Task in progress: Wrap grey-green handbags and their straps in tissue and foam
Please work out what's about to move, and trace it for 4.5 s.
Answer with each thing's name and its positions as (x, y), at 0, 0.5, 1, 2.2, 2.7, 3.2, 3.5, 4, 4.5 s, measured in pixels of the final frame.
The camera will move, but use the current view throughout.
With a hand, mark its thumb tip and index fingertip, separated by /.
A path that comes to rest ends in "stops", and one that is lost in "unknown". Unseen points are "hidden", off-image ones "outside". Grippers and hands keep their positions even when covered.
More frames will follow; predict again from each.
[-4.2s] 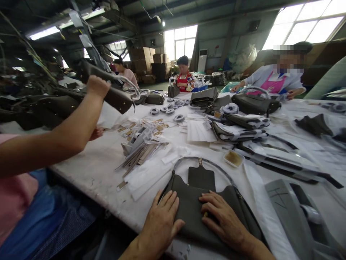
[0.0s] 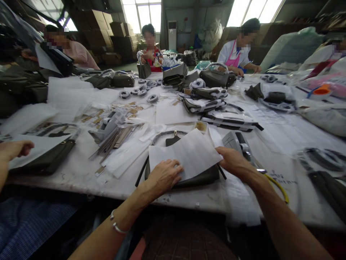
white foam sheet: (185, 155) (181, 156) (178, 157) (178, 160) (175, 162) (179, 167) stops
left hand: (180, 178)/(182, 171) (177, 179)/(181, 170) (169, 174)/(173, 174) (182, 188)/(180, 175) (186, 188)/(182, 178) (173, 161)/(175, 162) (176, 161)/(176, 161) (174, 156)/(172, 155) (175, 154)/(170, 154)
right hand: (212, 155)/(210, 156) (185, 168)/(181, 166) (182, 170)/(179, 165) (182, 179)/(180, 172) (181, 173)/(182, 174) (177, 161)/(179, 167) (179, 156)/(180, 158) (178, 154)/(182, 155) (178, 150)/(184, 154)

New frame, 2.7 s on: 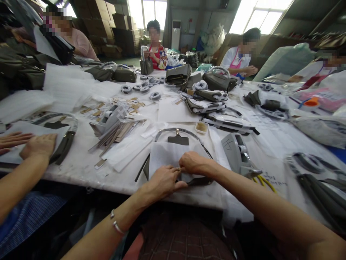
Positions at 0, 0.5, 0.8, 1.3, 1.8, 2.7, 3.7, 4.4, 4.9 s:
white foam sheet: (177, 158) (180, 164) stops
left hand: (187, 183)/(183, 175) (175, 158)/(176, 159) (178, 158)/(177, 158) (176, 153)/(174, 152) (176, 151)/(172, 151) (172, 148)/(170, 150) (180, 162)/(184, 171) (182, 181)/(187, 171) (181, 179)/(184, 177)
right hand: (183, 169)/(184, 171) (179, 158)/(180, 164) (180, 153)/(181, 156) (180, 151)/(183, 152) (179, 148)/(185, 152) (191, 138)/(197, 128) (179, 155)/(185, 158) (184, 169)/(180, 171) (182, 168)/(179, 169)

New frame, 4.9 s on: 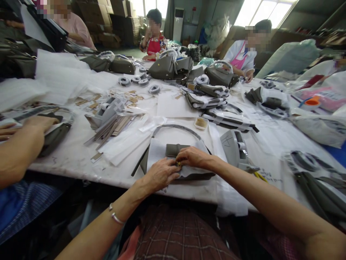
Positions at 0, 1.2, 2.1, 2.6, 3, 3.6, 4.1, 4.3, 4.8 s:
right hand: (180, 163)/(177, 165) (184, 160)/(185, 163) (177, 164)/(183, 167) (178, 165)/(182, 168) (180, 166)/(183, 169) (181, 165)/(180, 164) stops

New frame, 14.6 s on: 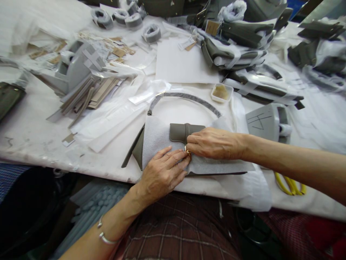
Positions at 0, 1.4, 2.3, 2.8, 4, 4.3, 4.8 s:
left hand: (185, 170)/(192, 160) (186, 168)/(190, 162) (182, 165)/(187, 154) (181, 164)/(184, 145) (180, 163)/(183, 143) stops
right hand: (192, 151)/(197, 154) (192, 149)/(190, 154) (190, 138)/(187, 141) (185, 158)/(189, 150) (189, 155)/(187, 148) (188, 155)/(183, 146) (183, 155)/(184, 149)

